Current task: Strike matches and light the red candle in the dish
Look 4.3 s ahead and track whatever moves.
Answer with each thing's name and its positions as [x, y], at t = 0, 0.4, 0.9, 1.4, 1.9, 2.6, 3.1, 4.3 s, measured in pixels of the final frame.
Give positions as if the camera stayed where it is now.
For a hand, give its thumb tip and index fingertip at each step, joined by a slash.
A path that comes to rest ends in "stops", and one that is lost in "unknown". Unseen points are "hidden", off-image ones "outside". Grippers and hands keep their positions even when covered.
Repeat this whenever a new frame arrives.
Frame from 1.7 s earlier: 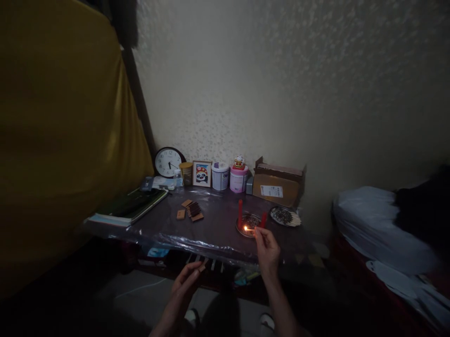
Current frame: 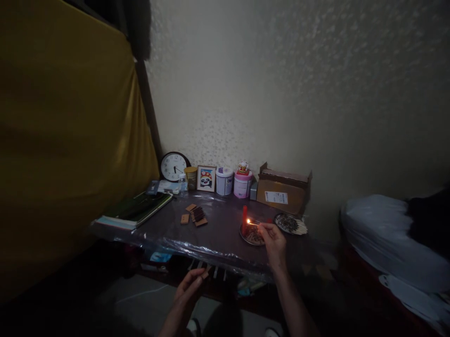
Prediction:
wooden matchstick: [254, 224] [253, 223] [253, 219] [255, 212] [255, 207] [252, 205] stops
right hand: [260, 227]/[260, 227] [259, 226]/[260, 226] [259, 222]/[259, 222] [261, 215]/[261, 216] [261, 209]/[260, 210] [257, 207]/[257, 208] stops

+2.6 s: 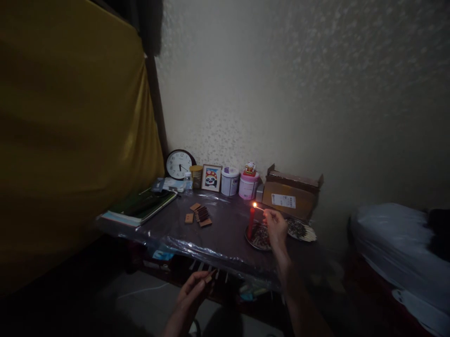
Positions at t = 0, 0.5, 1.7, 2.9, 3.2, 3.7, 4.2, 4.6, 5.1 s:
wooden matchstick: [260, 209] [261, 209] [259, 209] [258, 210] [258, 209] [263, 206] [300, 216] [273, 237] [272, 248]
right hand: [266, 211]/[266, 212] [266, 211]/[265, 212] [264, 212]/[263, 213] [264, 212]/[263, 213] [263, 211]/[263, 213] [271, 208]/[270, 212] [302, 217]/[295, 224] [285, 232]/[283, 240] [276, 242]/[273, 252]

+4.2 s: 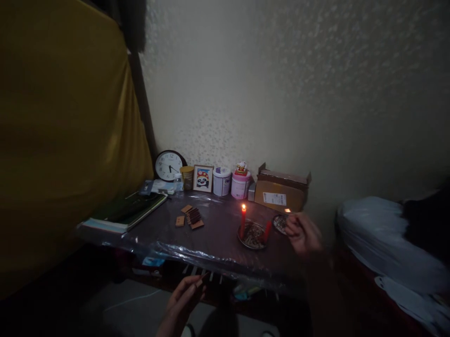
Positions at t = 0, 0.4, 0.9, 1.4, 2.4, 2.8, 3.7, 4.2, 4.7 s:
wooden matchstick: [289, 213] [264, 235] [263, 247] [259, 252] [301, 246] [304, 236] [299, 233] hidden hidden
left hand: [194, 284]/[198, 279] [196, 285]/[200, 280] [194, 283]/[197, 279] [194, 283]/[198, 279] [199, 292]/[201, 281] [196, 285]/[199, 279] [197, 285]/[200, 279] unknown
right hand: [291, 214]/[285, 222] [274, 230]/[273, 237] [267, 240]/[264, 250] [263, 249]/[264, 257] [307, 249]/[306, 249] [309, 237]/[308, 240] [302, 232]/[302, 233] [308, 230]/[307, 233] [235, 262]/[232, 270]

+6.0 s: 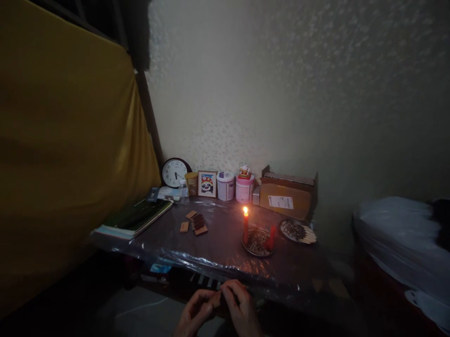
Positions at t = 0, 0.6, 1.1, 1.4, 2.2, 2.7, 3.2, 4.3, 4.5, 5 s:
small brown matchbox: [217, 299] [216, 299] [217, 300] [217, 301] [215, 298] [236, 273] stops
left hand: [210, 304]/[216, 299] [210, 306]/[216, 299] [211, 307]/[216, 300] [211, 307]/[217, 300] [212, 304]/[216, 295] [238, 277]/[238, 271] [243, 278]/[242, 270] stops
right hand: [225, 286]/[220, 296] [225, 286]/[220, 294] [226, 284]/[220, 293] [226, 285]/[220, 293] [218, 301]/[217, 298] [242, 278]/[240, 272] [247, 277]/[245, 271] [246, 279]/[244, 273] stops

